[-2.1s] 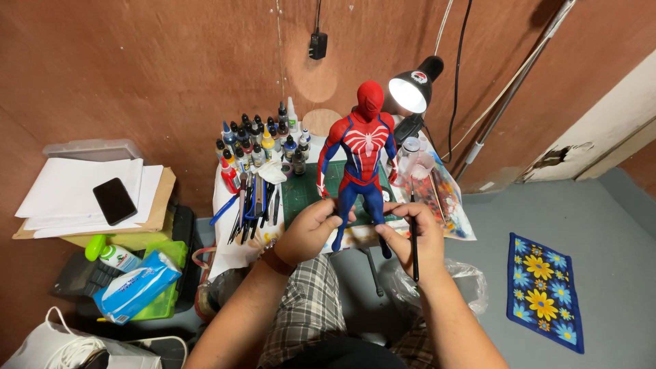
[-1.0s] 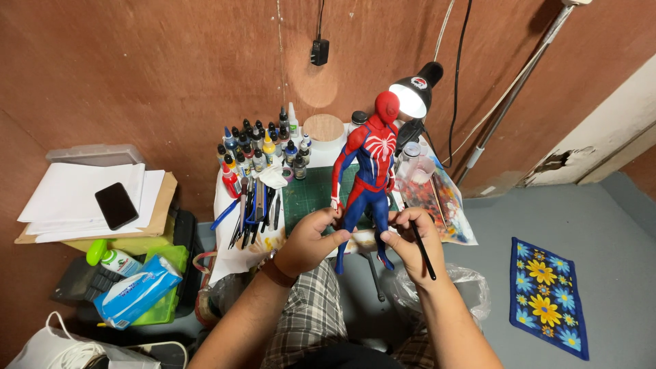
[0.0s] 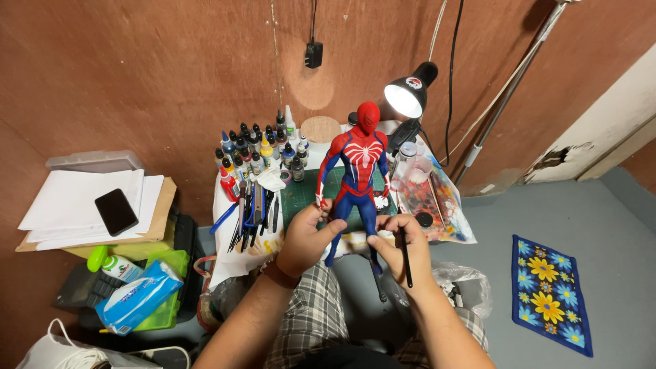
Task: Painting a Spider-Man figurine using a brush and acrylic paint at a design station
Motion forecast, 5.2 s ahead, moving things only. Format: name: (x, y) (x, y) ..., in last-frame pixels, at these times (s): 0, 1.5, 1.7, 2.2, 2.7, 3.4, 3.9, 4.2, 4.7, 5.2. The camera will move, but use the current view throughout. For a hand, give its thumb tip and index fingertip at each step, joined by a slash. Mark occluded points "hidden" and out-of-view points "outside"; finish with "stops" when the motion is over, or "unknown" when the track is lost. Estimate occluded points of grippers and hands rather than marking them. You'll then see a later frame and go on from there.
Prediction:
Spider-Man figurine: (360, 172) (344, 177) (335, 179) (312, 146) (320, 135) stops
black paintbrush: (404, 248) (387, 266) (398, 270) (427, 279) (406, 320) (418, 317) (442, 303) (464, 256) (488, 206) (493, 227)
clear open water bottle: (405, 157) (405, 157) (405, 157) (405, 157) (405, 157) (405, 157) (405, 157) (405, 157) (409, 153) (434, 181)
left hand: (348, 221)/(344, 211) (336, 215)/(347, 204) (334, 212)/(345, 208) (311, 183)/(318, 179) (316, 168)/(311, 152) (315, 173)/(309, 158) (312, 185)/(296, 168) (350, 252)/(352, 239) (417, 174)/(404, 151) (431, 194)/(438, 167)
right hand: (371, 236)/(391, 229) (357, 251)/(372, 247) (370, 251)/(383, 249) (406, 257)/(415, 256) (392, 300)/(396, 298) (408, 298)/(402, 288) (423, 284)/(429, 282) (457, 245)/(453, 240) (502, 212)/(502, 204) (500, 237)/(501, 233)

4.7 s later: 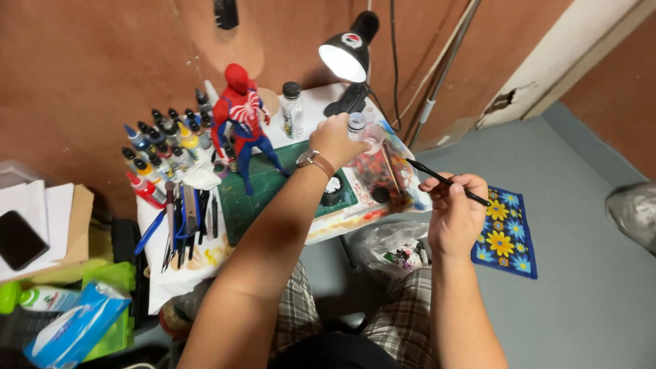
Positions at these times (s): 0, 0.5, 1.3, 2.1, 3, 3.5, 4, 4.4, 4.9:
black paintbrush: (443, 180) (449, 214) (405, 205) (392, 196) (394, 197) (396, 197) stops
clear open water bottle: (355, 126) (379, 164) (369, 183) (366, 178) (368, 175) (371, 177) stops
left hand: (368, 148)/(350, 123) (381, 175)/(386, 145) (368, 181)/(376, 168) (382, 192)/(362, 162) (377, 178)/(366, 164) (373, 174)/(369, 166) (384, 182)/(368, 167) (388, 195)/(367, 168) (390, 186)/(372, 166)
right hand: (457, 186)/(457, 177) (457, 224)/(457, 219) (404, 211)/(406, 202) (399, 197)/(402, 200) (402, 202)/(407, 208) (399, 202)/(407, 206) (402, 202)/(409, 207) (397, 205)/(407, 210) (405, 200)/(414, 206)

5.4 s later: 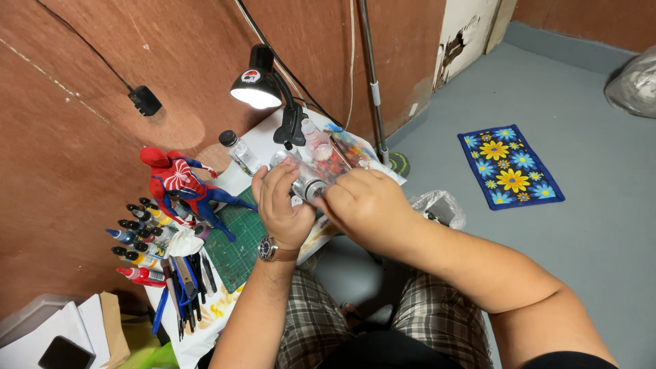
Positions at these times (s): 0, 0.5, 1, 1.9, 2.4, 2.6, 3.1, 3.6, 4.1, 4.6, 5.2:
black paintbrush: (321, 194) (323, 195) (325, 196) (340, 194) (364, 194) (375, 181) (400, 175) (401, 172) (398, 177) (400, 232) (376, 254)
clear open water bottle: (303, 181) (305, 181) (308, 181) (303, 181) (298, 171) (297, 163) (308, 153) (311, 161) stops
crumpled white tissue: (184, 243) (184, 243) (184, 243) (184, 243) (184, 243) (184, 243) (184, 243) (184, 243) (189, 245) (307, 265) (322, 262)
left hand: (319, 182)/(296, 176) (321, 181)/(299, 174) (324, 182)/(301, 174) (315, 179)/(295, 172) (307, 178)/(290, 158) (313, 171)/(293, 150) (320, 168)/(309, 145) (237, 240)/(248, 257) (179, 256)/(179, 252) (306, 268)/(305, 259) (328, 277)/(320, 262)
right hand: (320, 200)/(335, 198) (320, 199)/(333, 197) (322, 201)/(334, 198) (347, 202)/(352, 200) (381, 202)/(379, 199) (396, 191)/(399, 188) (416, 182)/(424, 179) (428, 184)/(433, 183) (421, 185)/(426, 183) (420, 225)/(413, 223) (399, 247)/(395, 246)

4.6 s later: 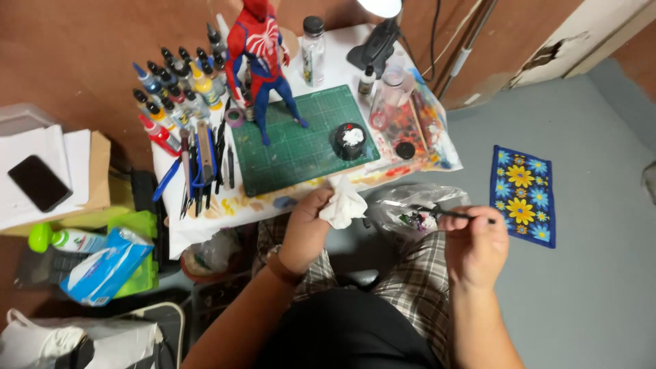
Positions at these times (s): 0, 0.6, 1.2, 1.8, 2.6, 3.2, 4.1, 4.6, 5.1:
black paintbrush: (454, 214) (416, 223) (405, 243) (399, 244) (397, 243) (384, 240) (404, 234) stops
crumpled white tissue: (343, 203) (356, 206) (354, 222) (352, 223) (341, 221) (341, 220) (260, 179) (252, 149) (231, 152)
left hand: (340, 205)/(344, 197) (355, 223)/(353, 206) (348, 228)/(350, 233) (347, 226)/(349, 230) (353, 232)/(347, 214) (347, 230)/(348, 220) (254, 185)/(269, 182) (242, 151)/(247, 150) (341, 168)/(323, 133)
right hand: (481, 218)/(473, 212) (446, 228)/(441, 226) (414, 249)/(415, 248) (409, 249)/(408, 246) (409, 248)/(407, 247) (402, 249)/(399, 245) (420, 235)/(418, 235) (418, 236)/(412, 233) (416, 235)/(409, 232)

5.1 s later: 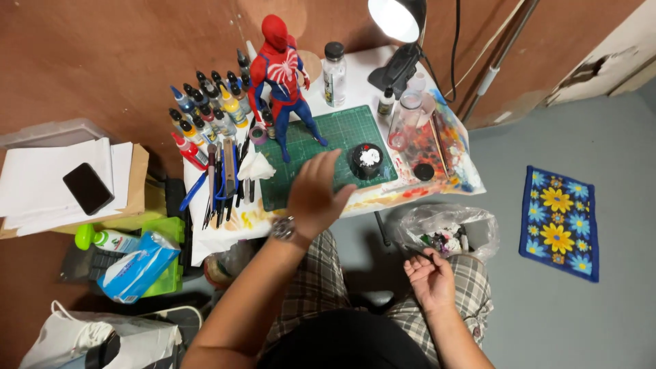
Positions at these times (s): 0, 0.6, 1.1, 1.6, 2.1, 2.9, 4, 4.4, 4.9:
black paintbrush: (421, 255) (426, 251) (430, 255) (424, 253) (424, 252) (411, 255) (410, 256) (411, 246) (408, 259)
black palette cap with white paint: (366, 161) (366, 115) (360, 119) stops
left hand: (356, 185)/(340, 151) (371, 129)/(351, 89) (328, 204)/(326, 198) (218, 85)/(226, 83) (245, 92)/(255, 94) (290, 292)/(302, 285) outside outside/(318, 354) (272, 354)/(301, 347)

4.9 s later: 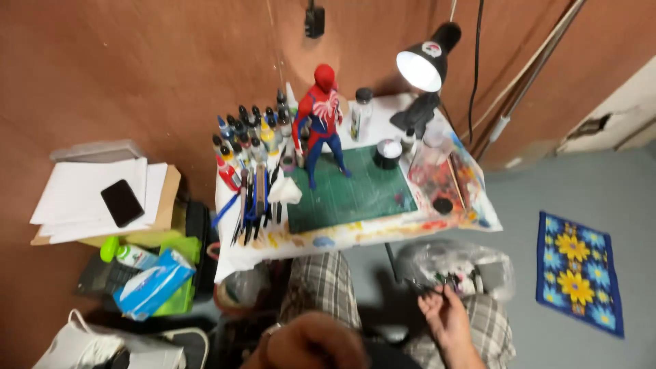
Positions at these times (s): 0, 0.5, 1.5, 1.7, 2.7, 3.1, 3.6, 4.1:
black paintbrush: (426, 290) (431, 304) (426, 284) (425, 287) (422, 274) (423, 278) (421, 283) (422, 291)
small dark blue paint bottle: hidden hidden hidden hidden (357, 314) (358, 318) (355, 339) (353, 340)
left hand: (315, 356)/(340, 354) (360, 358)/(370, 357) (348, 357)/(362, 348) (350, 360)/(364, 352) (364, 351)/(373, 344) (362, 351)/(369, 342) (348, 344)/(359, 333) (362, 346)/(369, 332)

